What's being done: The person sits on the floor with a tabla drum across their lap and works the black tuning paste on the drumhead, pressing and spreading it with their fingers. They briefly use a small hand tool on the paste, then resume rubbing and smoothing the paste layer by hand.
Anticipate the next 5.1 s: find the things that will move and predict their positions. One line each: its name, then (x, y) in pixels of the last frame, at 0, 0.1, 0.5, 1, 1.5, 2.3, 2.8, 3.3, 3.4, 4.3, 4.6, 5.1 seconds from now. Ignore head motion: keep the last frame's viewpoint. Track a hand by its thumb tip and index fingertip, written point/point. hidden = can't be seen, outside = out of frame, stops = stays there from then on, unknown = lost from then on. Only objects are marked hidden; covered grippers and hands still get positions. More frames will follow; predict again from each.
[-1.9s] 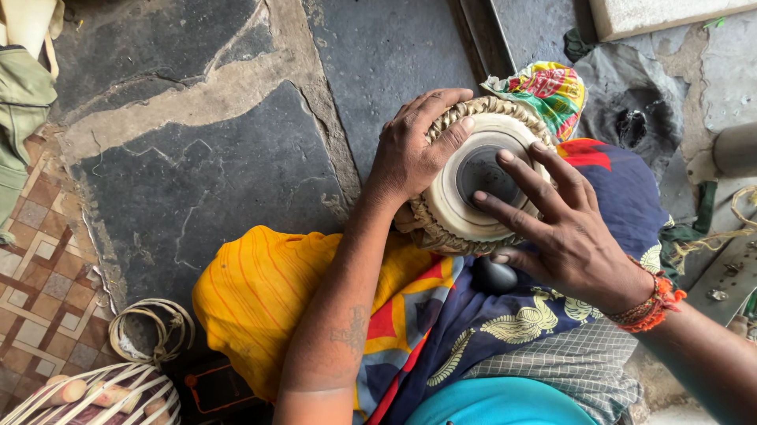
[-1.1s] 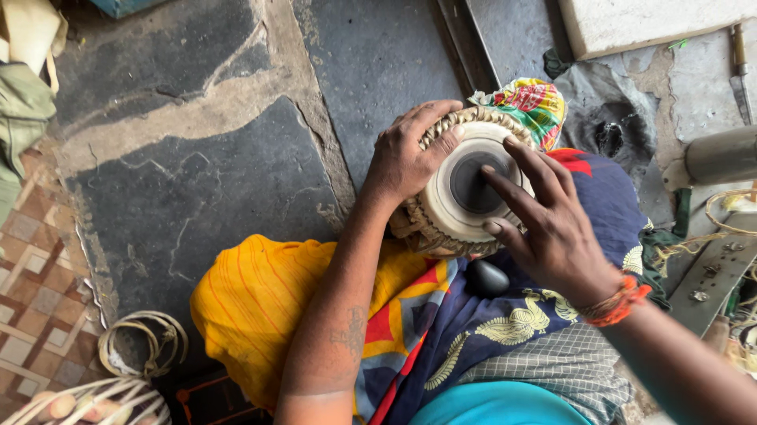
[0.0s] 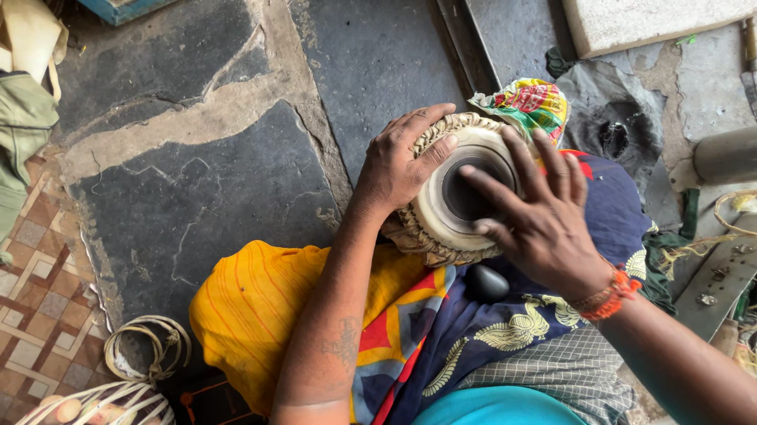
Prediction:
small tabla drum with black centre: (466, 189) (463, 191) (465, 194) (459, 200) (454, 197) (453, 195) (453, 198) (447, 201) (446, 198) (451, 206) stops
left hand: (453, 137)/(447, 105) (449, 139)/(443, 107) (449, 141)/(444, 109) (448, 147)/(443, 112) (423, 141)/(407, 125) (443, 144)/(441, 113) (445, 149)/(443, 117) (437, 147)/(432, 117) (429, 141)/(419, 117) (444, 152)/(443, 127) stops
right hand: (474, 230)/(467, 173) (484, 239)/(481, 180) (460, 265)/(449, 207) (460, 245)/(456, 184) (476, 215)/(488, 159) (457, 259)/(443, 202) (457, 236)/(451, 179) (457, 253)/(457, 201) (443, 254)/(447, 197) (451, 269)/(437, 213) (446, 249)/(442, 194) (471, 246)/(472, 190)

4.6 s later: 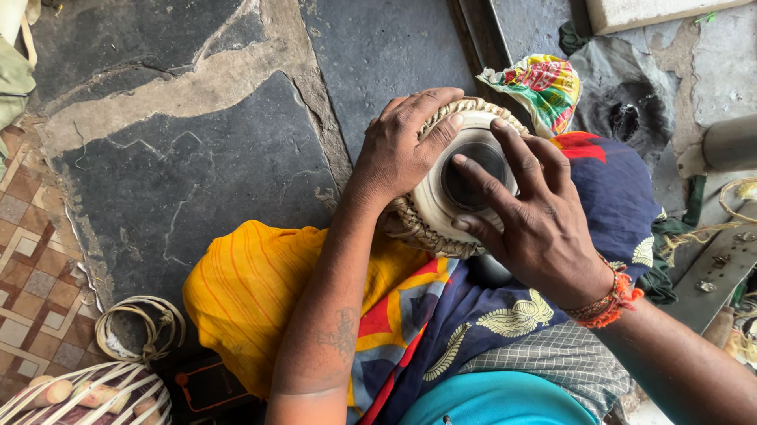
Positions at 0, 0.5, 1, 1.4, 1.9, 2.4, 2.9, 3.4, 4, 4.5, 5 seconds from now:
small tabla drum with black centre: (465, 177) (464, 177) (463, 176) (463, 177) (463, 177) (466, 177) (465, 178) (454, 179) (456, 179) (442, 179) (454, 182)
left hand: (456, 119)/(455, 90) (458, 119)/(455, 91) (459, 118)/(457, 89) (458, 117)/(458, 90) (440, 108)/(415, 90) (452, 110)/(457, 93) (449, 112)/(456, 94) (439, 108)/(450, 90) (460, 102)/(461, 91) (417, 123)/(422, 110) (430, 134)/(420, 109)
right hand: (458, 219)/(457, 159) (485, 216)/(489, 156) (481, 221)/(487, 162) (482, 225)/(494, 165) (509, 169)/(528, 111) (462, 246)/(457, 184) (473, 217)/(475, 155) (642, 166)/(680, 122) (688, 216)/(734, 190) (642, 207)/(677, 172) (683, 218)/(731, 176)

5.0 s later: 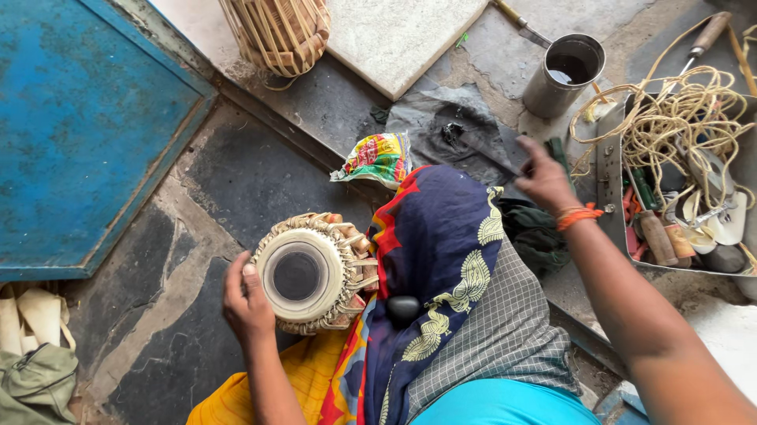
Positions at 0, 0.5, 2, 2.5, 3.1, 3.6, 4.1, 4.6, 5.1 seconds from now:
long blade with wooden handle: (497, 159) (434, 232) (396, 209) (408, 225) (406, 217) (405, 239) (397, 240) (414, 245) (405, 249)
left hand: (247, 267)/(242, 254) (434, 261)/(418, 230) (387, 238)/(378, 231) (390, 247)/(379, 236) (396, 242)/(389, 243) (401, 255)/(394, 255) (395, 250)/(392, 260) (407, 260)/(400, 264) (409, 261)/(398, 268)
right hand: (514, 181)/(517, 136) (460, 245)/(438, 186) (434, 217)/(400, 202) (428, 224)/(399, 212) (415, 245)/(410, 238) (424, 231)/(419, 225) (410, 258)/(412, 253) (435, 228)/(427, 231) (426, 231)/(418, 232)

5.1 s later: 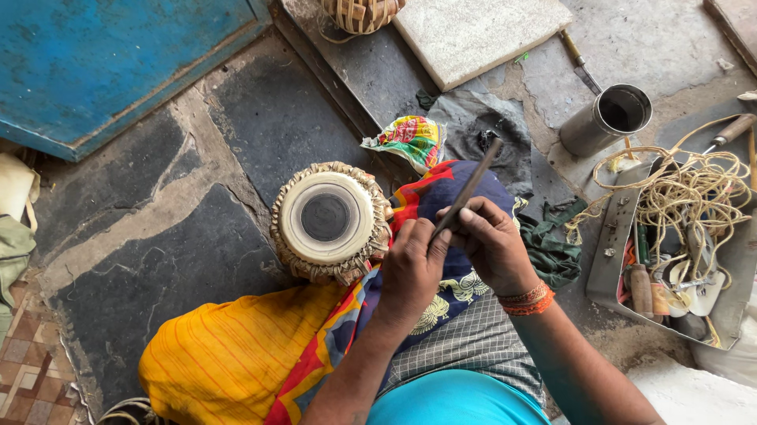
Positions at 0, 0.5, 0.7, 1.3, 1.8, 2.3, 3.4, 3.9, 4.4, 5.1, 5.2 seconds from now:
small tabla drum with black centre: (330, 222) (330, 222) (330, 222) (330, 222) (330, 222) (330, 222) (322, 213) stops
long blade with wooden handle: (445, 222) (414, 230) (410, 227) (411, 233) (249, 266) (235, 217) (229, 187) (227, 186) (233, 185) (239, 199) (239, 196)
left hand: (448, 233)/(433, 237) (434, 241)/(421, 248) (436, 248)/(420, 254) (436, 244)/(447, 259) outside (283, 165)/(283, 146) (289, 168)/(300, 159) stops
right hand: (470, 211)/(459, 211) (505, 138)/(513, 136) (512, 123)/(508, 111) (466, 194)/(446, 181) (398, 200)/(392, 183) (357, 201)/(320, 197) (360, 194)/(325, 191) (363, 193)/(326, 188) (365, 194)/(331, 191) (361, 216)/(325, 211) (359, 213)/(325, 208)

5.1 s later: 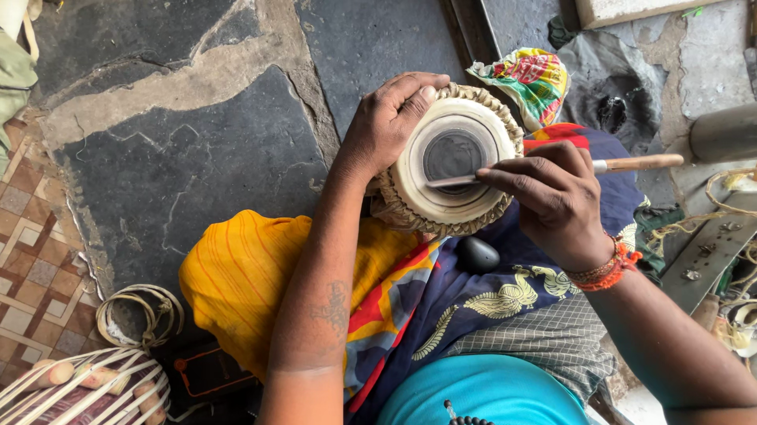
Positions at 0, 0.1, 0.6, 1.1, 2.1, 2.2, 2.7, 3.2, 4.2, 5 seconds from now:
long blade with wooden handle: (554, 171) (553, 166) (553, 160) (558, 154) (658, 198) (662, 197) (642, 197) (618, 195) stops
left hand: (429, 88)/(441, 78) (430, 88)/(441, 80) (429, 88)/(440, 79) (427, 88)/(439, 80) (570, 234)/(589, 216) (566, 230)/(584, 213) (575, 248)/(592, 233) (564, 251)/(577, 238) (566, 252)/(573, 243) (576, 257)/(588, 246)
right hand: (514, 186)/(479, 169) (513, 182)/(481, 164) (514, 176)/(480, 157) (521, 167)/(488, 149) (690, 151)/(693, 147) (695, 145)/(685, 150) (681, 124)/(661, 146) (649, 97)/(660, 94) (642, 76)/(639, 81) (654, 97)/(689, 91)

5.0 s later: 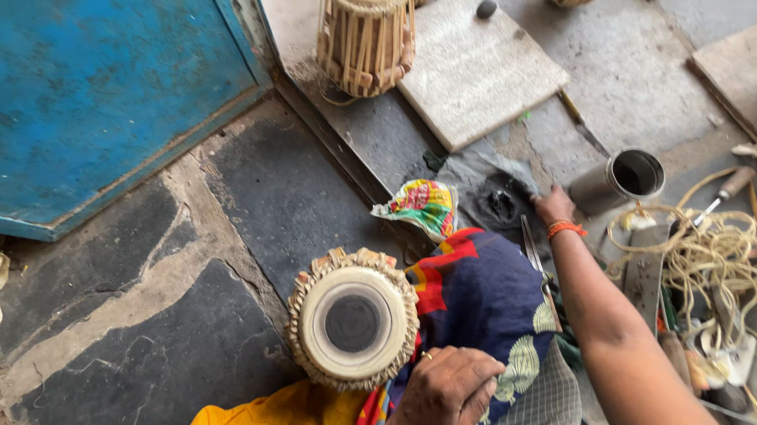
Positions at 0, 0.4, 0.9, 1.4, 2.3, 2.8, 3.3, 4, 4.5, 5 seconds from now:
small tabla drum with black centre: (352, 320) (352, 320) (356, 323) (360, 320) (358, 310) (350, 319) (348, 319) (360, 311) (369, 310) (369, 312)
left hand: (491, 385)/(495, 372) (488, 379)/(492, 368) (347, 359)/(356, 332) (324, 304)/(319, 277) (320, 282)/(324, 261) (310, 295)/(311, 271) (307, 301)/(307, 278) (326, 276)/(321, 253) (321, 276)/(325, 259) (319, 275)/(324, 260)
right hand: (527, 191)/(551, 178) (512, 223)/(500, 206) (488, 215)/(489, 208) (468, 239)/(464, 217) (620, 169)/(618, 157) (613, 241)/(607, 222) (574, 340)/(577, 327) (549, 287)/(549, 221) (384, 418)/(359, 341) (363, 403)/(341, 340)

